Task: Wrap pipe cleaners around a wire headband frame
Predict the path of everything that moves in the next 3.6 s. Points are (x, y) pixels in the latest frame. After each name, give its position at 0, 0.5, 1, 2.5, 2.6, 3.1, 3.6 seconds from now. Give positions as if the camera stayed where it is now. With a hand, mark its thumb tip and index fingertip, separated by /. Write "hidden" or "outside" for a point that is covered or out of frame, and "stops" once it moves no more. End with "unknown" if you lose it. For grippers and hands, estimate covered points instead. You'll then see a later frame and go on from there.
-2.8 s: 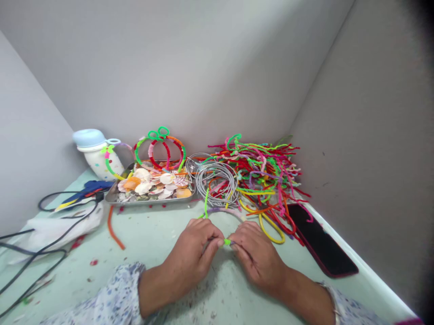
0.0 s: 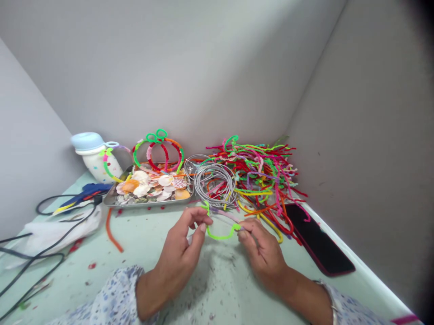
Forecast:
lime green pipe cleaner: (212, 236) (221, 259) (209, 276) (192, 280) (191, 279) (176, 253) (184, 230)
left hand: (204, 225)/(208, 217) (215, 251)/(229, 253) (209, 229)/(215, 223) (219, 239)/(214, 244) (221, 242)/(214, 247) (221, 243)/(213, 250) (227, 243)/(216, 249)
right hand: (243, 232)/(237, 233) (244, 231)/(237, 230) (239, 238)/(232, 240) (232, 245)/(225, 248) (232, 247)/(225, 250) (231, 249)/(223, 249) (234, 246)/(224, 249)

